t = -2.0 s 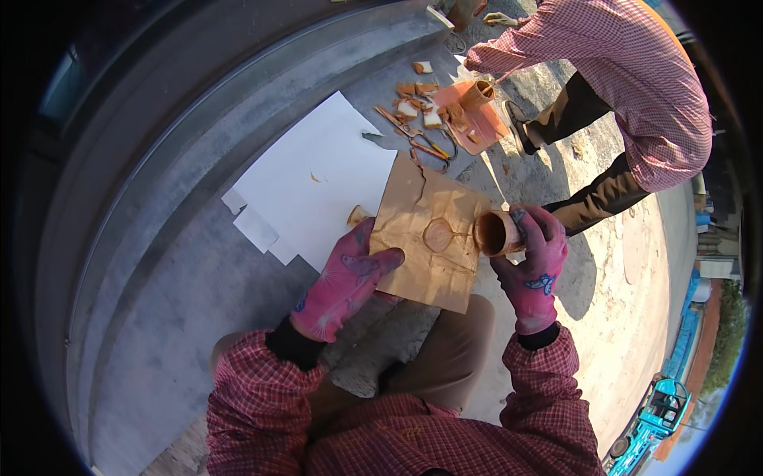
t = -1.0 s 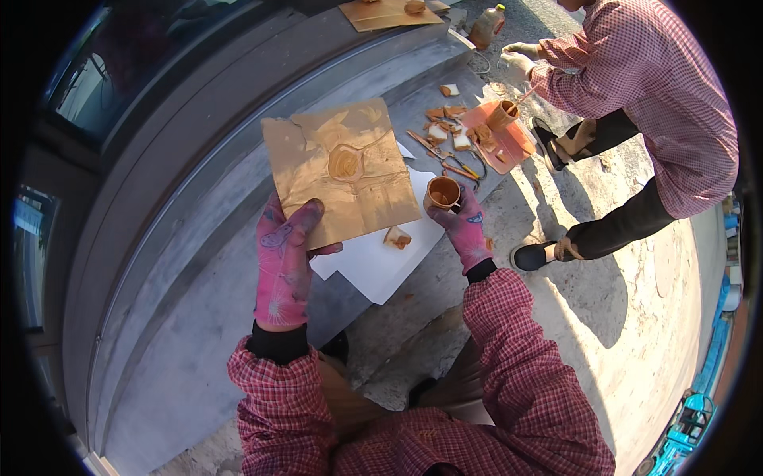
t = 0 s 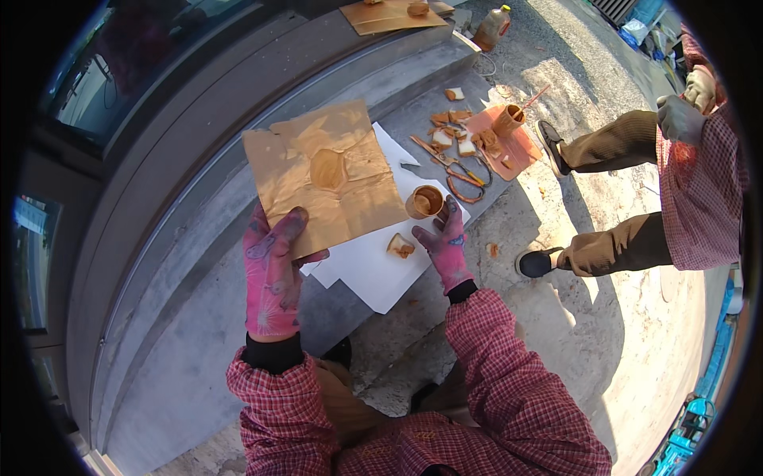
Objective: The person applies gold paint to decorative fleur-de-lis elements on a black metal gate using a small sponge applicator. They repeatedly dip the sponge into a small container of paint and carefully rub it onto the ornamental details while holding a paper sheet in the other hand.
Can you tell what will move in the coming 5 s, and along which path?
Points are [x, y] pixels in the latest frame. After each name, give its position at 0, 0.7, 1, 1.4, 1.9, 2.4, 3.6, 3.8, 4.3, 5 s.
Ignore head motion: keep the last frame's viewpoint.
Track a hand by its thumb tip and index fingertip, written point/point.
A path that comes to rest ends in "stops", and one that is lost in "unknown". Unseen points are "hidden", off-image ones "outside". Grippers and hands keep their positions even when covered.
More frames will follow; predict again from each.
gold-smeared cardboard sheet: [325, 177] [314, 177] [316, 178] [321, 183] [349, 131] [482, 29] hidden hidden hidden hidden
small paint-stained sponge: [401, 246] [401, 246] [401, 246] [400, 248] [448, 239] [538, 278] hidden hidden hidden hidden
left hand: [300, 210]/[290, 188] [286, 209]/[281, 192] [290, 208]/[282, 190] [297, 214]/[290, 197] [308, 163]/[305, 145] [441, 13]/[408, 20] unknown
right hand: [412, 228]/[447, 198] [414, 225]/[434, 195] [434, 233]/[459, 206] [398, 262]/[408, 238] [444, 259]/[441, 227] [568, 283]/[551, 258] unknown

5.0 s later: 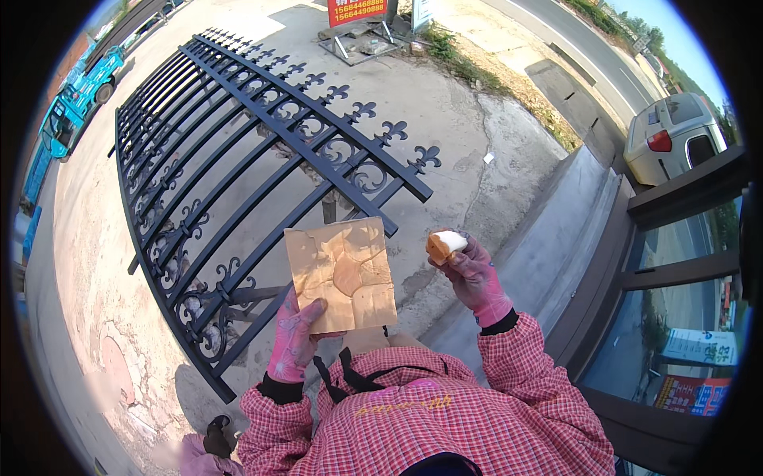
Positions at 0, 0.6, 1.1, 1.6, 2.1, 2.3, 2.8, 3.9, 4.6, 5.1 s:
gold-smeared cardboard sheet: [342, 275] [445, 151] [476, 123] [454, 117] [440, 126] [445, 174] [454, 228] [458, 242] stops
small paint-stained sponge: [445, 246] [494, 131] [489, 108] [461, 99] [429, 97] [417, 101] [420, 156] [411, 163] [397, 160] [429, 182]
left hand: [321, 301]/[317, 277] [433, 162]/[420, 153] [477, 135]/[456, 130] [461, 131]/[438, 127] [456, 136]/[431, 146] [469, 177]/[447, 197] [483, 228]/[466, 256] [489, 243]/[471, 268] stops
right hand: [451, 256]/[448, 234] [496, 143]/[497, 118] [495, 112]/[488, 100] [467, 99]/[458, 91] [435, 96]/[427, 93] [425, 106]/[413, 99] [423, 155]/[413, 153] [415, 162]/[407, 161] [406, 162]/[392, 158] [434, 181]/[424, 180]

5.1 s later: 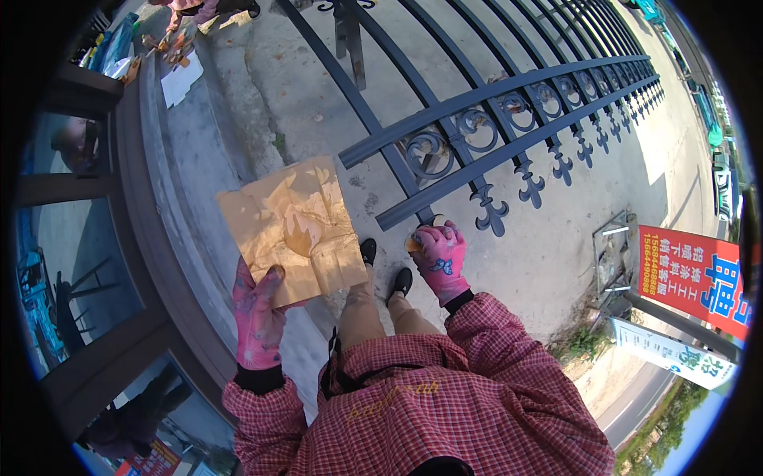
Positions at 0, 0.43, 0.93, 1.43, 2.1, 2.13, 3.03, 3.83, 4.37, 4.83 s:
gold-smeared cardboard sheet: [293, 231] [296, 231] [304, 234] [319, 239] [344, 247] [345, 247] [421, 266] [440, 219] [390, 206] [392, 201]
small paint-stained sponge: [414, 244] [433, 255] [445, 246] [456, 243] [459, 236] [454, 237] [511, 262] [520, 234] [489, 232] [496, 210]
left hand: [272, 270]/[258, 240] [274, 270]/[261, 239] [282, 273]/[269, 240] [299, 275]/[287, 242] [324, 282]/[312, 248] [324, 282]/[312, 248] [403, 296]/[388, 257] [419, 244]/[410, 210] [373, 235]/[353, 208] [377, 233]/[354, 203]
right hand: [414, 252]/[417, 236] [430, 265]/[433, 251] [439, 255]/[441, 244] [449, 256]/[450, 243] [461, 243]/[465, 231] [460, 243]/[462, 230] [504, 274]/[517, 256] [515, 247]/[523, 229] [496, 231]/[497, 220] [500, 216]/[499, 205]

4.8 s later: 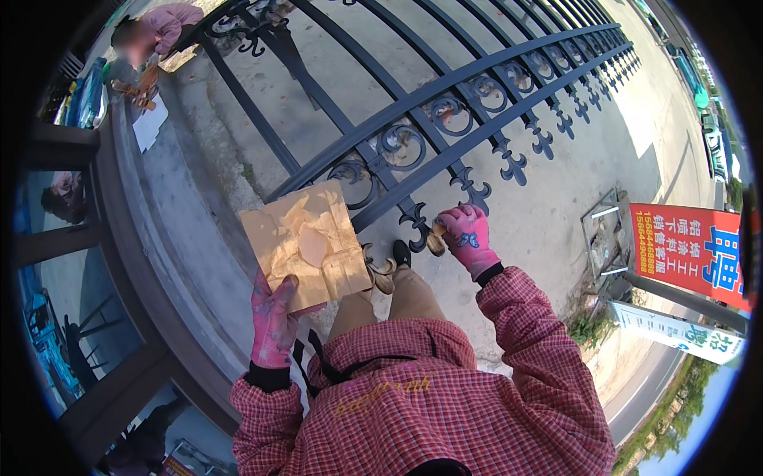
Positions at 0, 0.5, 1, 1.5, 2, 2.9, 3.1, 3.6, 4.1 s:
small paint-stained sponge: [440, 226] [424, 237] [448, 235] [442, 239] [426, 224] [426, 217] [408, 229] [404, 241] [446, 258]
right hand: [446, 231]/[442, 220] [428, 243]/[421, 234] [443, 248]/[443, 236] [446, 246]/[448, 235] [431, 228]/[431, 215] [426, 225]/[427, 214] [408, 239]/[407, 225] [403, 253]/[402, 242] [450, 261]/[451, 251]

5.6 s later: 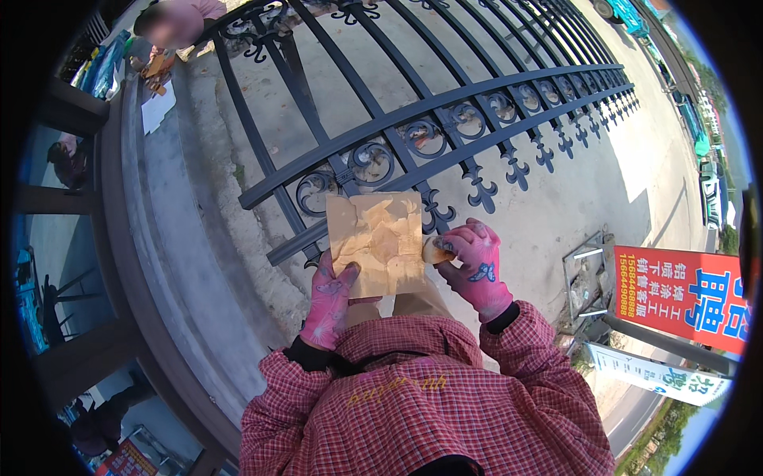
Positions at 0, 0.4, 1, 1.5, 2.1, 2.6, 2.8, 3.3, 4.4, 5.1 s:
gold-smeared cardboard sheet: [376, 244] [339, 226] [345, 222] [338, 223] [333, 229] [331, 228] [330, 226] [328, 223] [328, 230] [333, 235]
small paint-stained sponge: [436, 250] [450, 258] [457, 217] [457, 208] [428, 233] [440, 206] [434, 206] [444, 201] [426, 232] [444, 221]
left hand: [353, 265]/[346, 240] [324, 250]/[314, 232] [327, 243]/[318, 226] [321, 247]/[312, 228] [314, 252]/[306, 232] [314, 250]/[306, 234] [313, 248]/[306, 230] [311, 247]/[304, 228] [311, 252]/[302, 234] [315, 258]/[306, 238]
right hand: [444, 262]/[443, 243] [451, 260]/[452, 247] [458, 225]/[455, 212] [453, 220]/[450, 208] [436, 233]/[433, 222] [440, 217]/[440, 204] [439, 214]/[437, 202] [440, 212]/[441, 199] [436, 234]/[432, 227] [448, 230]/[449, 216]

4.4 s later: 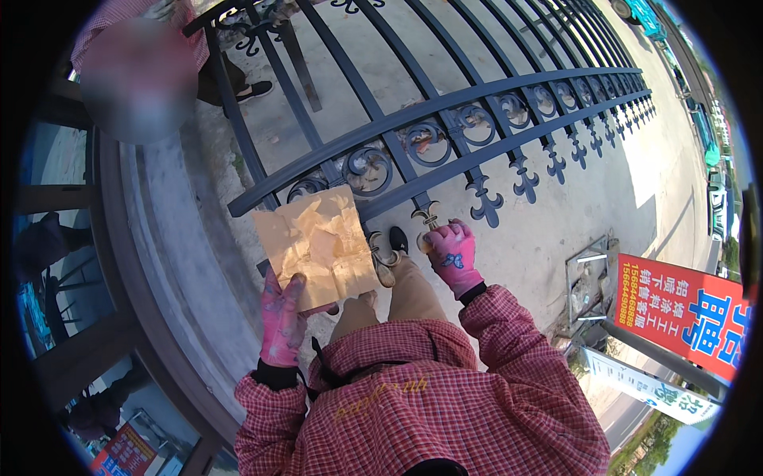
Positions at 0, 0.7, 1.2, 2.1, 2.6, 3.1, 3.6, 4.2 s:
gold-smeared cardboard sheet: [317, 249] [323, 254] [309, 262] [424, 238] [433, 220] [419, 220] [407, 220] [398, 221]
small paint-stained sponge: [424, 243] [444, 232] [450, 225] [463, 237] [523, 211] [499, 231] [499, 205] [483, 211]
left hand: [299, 275]/[292, 251] [303, 280]/[296, 255] [290, 290]/[281, 264] [404, 262]/[393, 236] [423, 245]/[407, 225] [405, 245]/[387, 223] [390, 247]/[376, 225] [383, 247]/[367, 226]
right hand: [435, 245]/[431, 238] [448, 241]/[450, 228] [453, 232]/[448, 222] [470, 251]/[475, 229] [519, 224]/[522, 207] [497, 239]/[499, 226] [505, 210]/[503, 198] [492, 213]/[490, 201]

